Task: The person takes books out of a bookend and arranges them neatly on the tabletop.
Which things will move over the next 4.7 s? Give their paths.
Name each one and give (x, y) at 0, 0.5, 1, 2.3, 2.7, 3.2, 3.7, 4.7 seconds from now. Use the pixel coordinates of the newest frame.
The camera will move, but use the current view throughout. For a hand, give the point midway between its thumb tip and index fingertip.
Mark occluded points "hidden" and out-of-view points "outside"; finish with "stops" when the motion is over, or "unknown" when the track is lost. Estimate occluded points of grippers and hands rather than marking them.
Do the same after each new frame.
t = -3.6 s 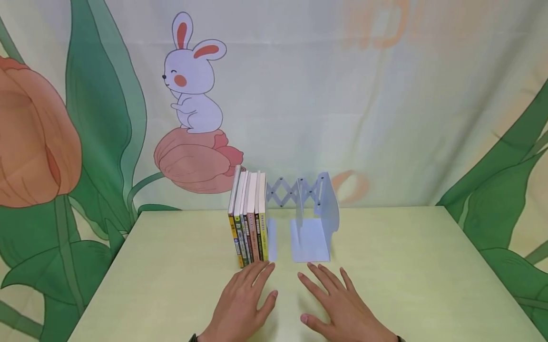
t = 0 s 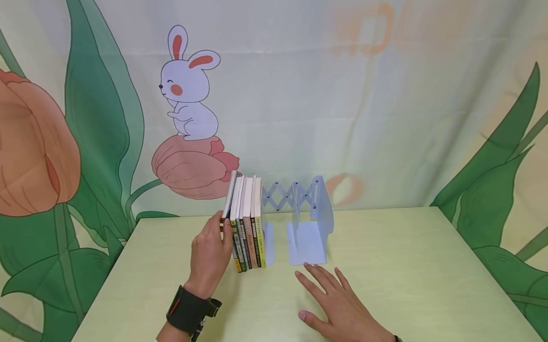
blue geography book with Big Ben cover: (229, 215) (229, 215) (229, 215) (228, 217) (228, 216) (226, 214) (225, 211) (224, 203)
left hand: (227, 212) (228, 212) (229, 216) (229, 220) (229, 218) (227, 216) (225, 210) (221, 202)
right hand: (289, 278) (290, 278) (290, 277) (289, 275) (288, 272) (287, 268) stops

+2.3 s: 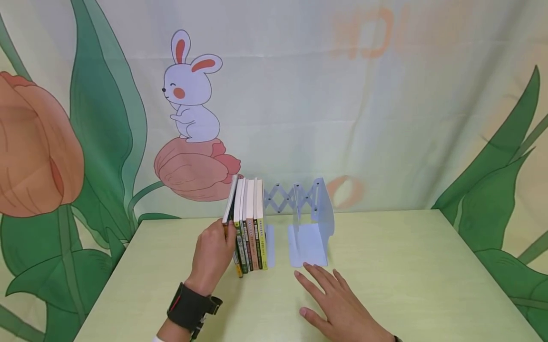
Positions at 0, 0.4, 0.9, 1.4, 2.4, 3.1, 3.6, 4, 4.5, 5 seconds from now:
blue geography book with Big Ben cover: (230, 219) (229, 218) (228, 215) (227, 213) (225, 205) (224, 199) (223, 194) (220, 189) (218, 185) (213, 180)
left hand: (230, 222) (230, 219) (228, 217) (226, 211) (222, 204) (220, 196) (217, 190) (213, 188) (208, 184) (202, 182)

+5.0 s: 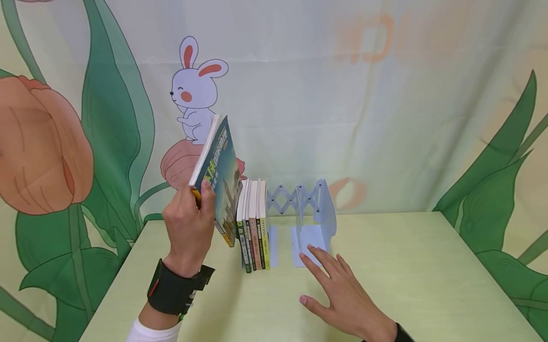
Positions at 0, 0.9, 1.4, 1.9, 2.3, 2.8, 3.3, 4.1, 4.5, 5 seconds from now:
blue geography book with Big Ben cover: (219, 180) (229, 172) (236, 178) (245, 187) (258, 201) (269, 219) (279, 239) (282, 252) (283, 258) (285, 264)
left hand: (208, 181) (205, 179) (209, 187) (217, 197) (229, 209) (237, 216) (250, 228) stops

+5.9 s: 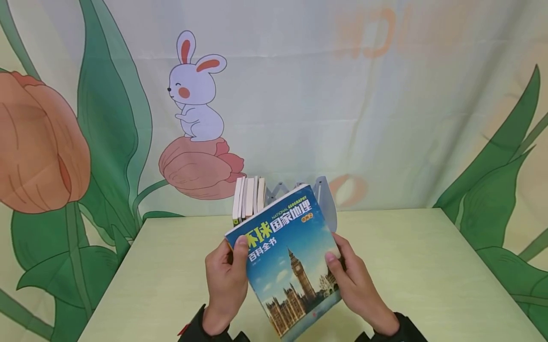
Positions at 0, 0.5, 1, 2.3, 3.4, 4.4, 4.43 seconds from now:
blue geography book with Big Ben cover: (285, 262) (287, 260) (293, 249) (299, 256) (302, 281) (300, 298) (300, 298)
left hand: (248, 227) (244, 224) (244, 230) (254, 237) (260, 256) (262, 273) (262, 273)
right hand: (315, 236) (318, 235) (324, 231) (324, 237) (322, 250) (319, 265) (319, 265)

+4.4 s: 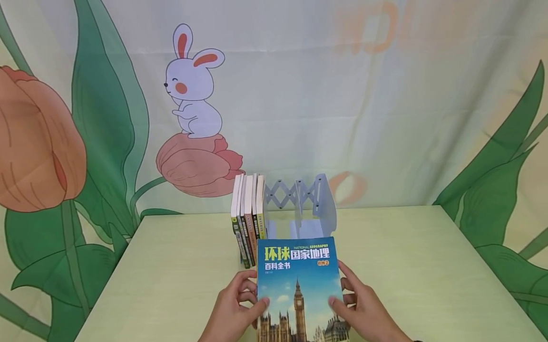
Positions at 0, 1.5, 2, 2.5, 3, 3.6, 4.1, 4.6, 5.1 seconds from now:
blue geography book with Big Ben cover: (300, 297) (296, 310) (297, 314) (298, 317) stops
left hand: (261, 272) (260, 292) (262, 298) (263, 300) (262, 301) (260, 299) (258, 292) (251, 268) (240, 254)
right hand: (318, 264) (314, 283) (312, 287) (311, 290) (311, 291) (314, 291) (314, 287) (312, 282) (306, 280)

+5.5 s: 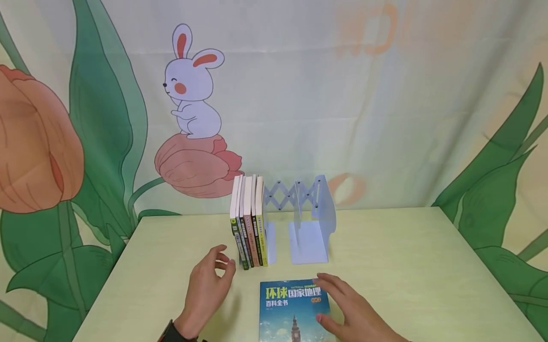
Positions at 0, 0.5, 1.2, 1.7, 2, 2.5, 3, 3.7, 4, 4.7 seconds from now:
left hand: (229, 244) (223, 231) (225, 222) (228, 218) (229, 217) (233, 217) (233, 216) (233, 215) stops

